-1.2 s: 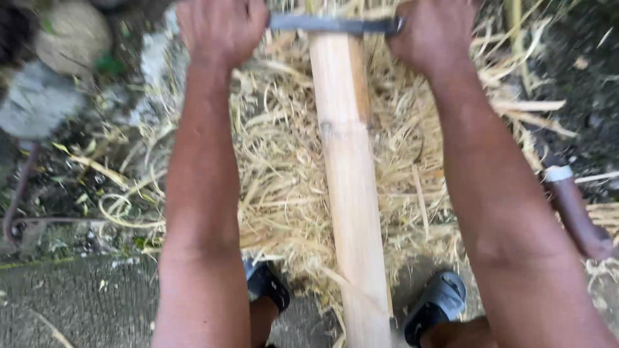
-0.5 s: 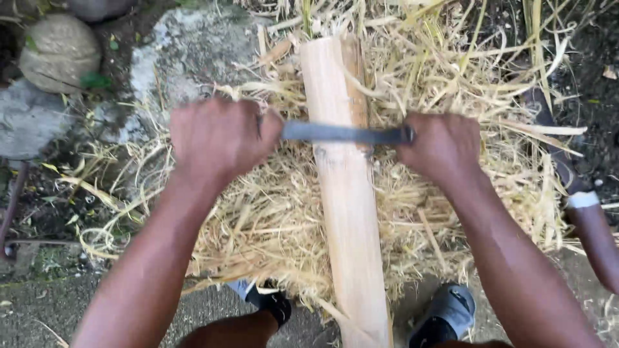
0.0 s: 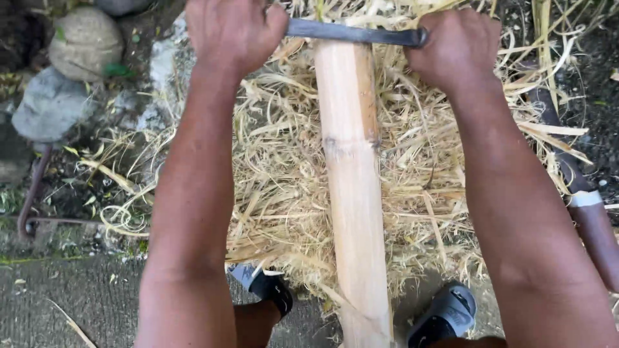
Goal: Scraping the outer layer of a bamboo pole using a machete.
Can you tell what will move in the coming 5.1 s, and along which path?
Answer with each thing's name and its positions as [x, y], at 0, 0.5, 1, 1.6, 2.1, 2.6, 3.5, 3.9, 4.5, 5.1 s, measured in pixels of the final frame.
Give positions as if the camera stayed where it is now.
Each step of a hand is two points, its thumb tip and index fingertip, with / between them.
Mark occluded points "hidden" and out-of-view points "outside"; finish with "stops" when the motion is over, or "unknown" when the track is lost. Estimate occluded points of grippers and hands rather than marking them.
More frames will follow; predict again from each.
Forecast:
steel machete with dark handle: [353, 34] [344, 158] [344, 43] [342, 182] [363, 211] [335, 75] [350, 229] [356, 226] [367, 205] [385, 168]
pale bamboo pole: [356, 205] [356, 205] [356, 205] [356, 205] [356, 205] [356, 205] [356, 205] [356, 205] [356, 205] [330, 207]
left hand: [272, 18]/[251, 35] [275, 143]/[261, 168] [280, 39]/[264, 54] [274, 178]/[265, 199] [301, 191]/[285, 212] [267, 63]/[254, 76] [303, 189]/[282, 200] [314, 181]/[292, 190] [324, 169]/[305, 177] [373, 311]/[341, 286]
right hand: [420, 49]/[421, 56] [393, 131]/[409, 142] [398, 46]/[411, 34] [394, 165]/[409, 179] [407, 194]/[423, 204] [400, 69]/[403, 73] [385, 231]/[391, 243] [391, 234]/[393, 249] [394, 230]/[401, 234] [407, 226]/[416, 228]

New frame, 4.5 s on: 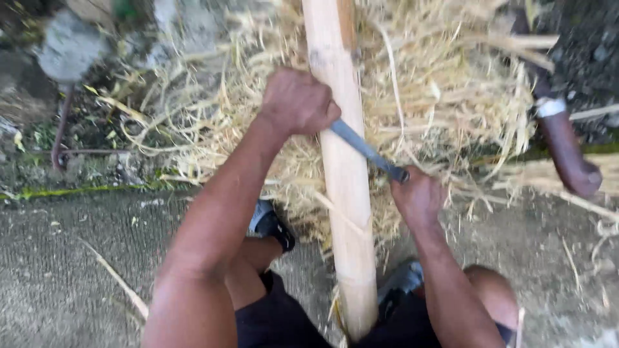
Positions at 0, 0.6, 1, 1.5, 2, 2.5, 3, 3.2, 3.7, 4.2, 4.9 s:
steel machete with dark handle: [366, 149] [387, 111] [410, 104] [397, 105] [353, 170] [354, 114] [351, 139] [358, 37] [361, 204] outside [368, 157]
pale bamboo pole: [340, 140] [331, 152] [354, 157] [354, 133] [350, 94] stops
left hand: [321, 110]/[302, 119] [365, 247]/[339, 226] [363, 254]/[358, 220] [358, 244]/[358, 218] [317, 184]/[303, 156] [299, 112]/[284, 110] [290, 123]/[277, 135] [289, 50]/[277, 52] [299, 171]/[288, 183] [300, 9]/[288, 7] [309, 137]/[293, 155]
right hand: [394, 175]/[401, 179] [406, 170]/[415, 172] [412, 167]/[422, 173] [420, 164]/[428, 168] [413, 180]/[425, 182] [411, 96]/[425, 106] [408, 118]/[423, 131] [417, 30]/[437, 41] [410, 187]/[417, 191] [440, 18]/[454, 30] [425, 150]/[434, 153]

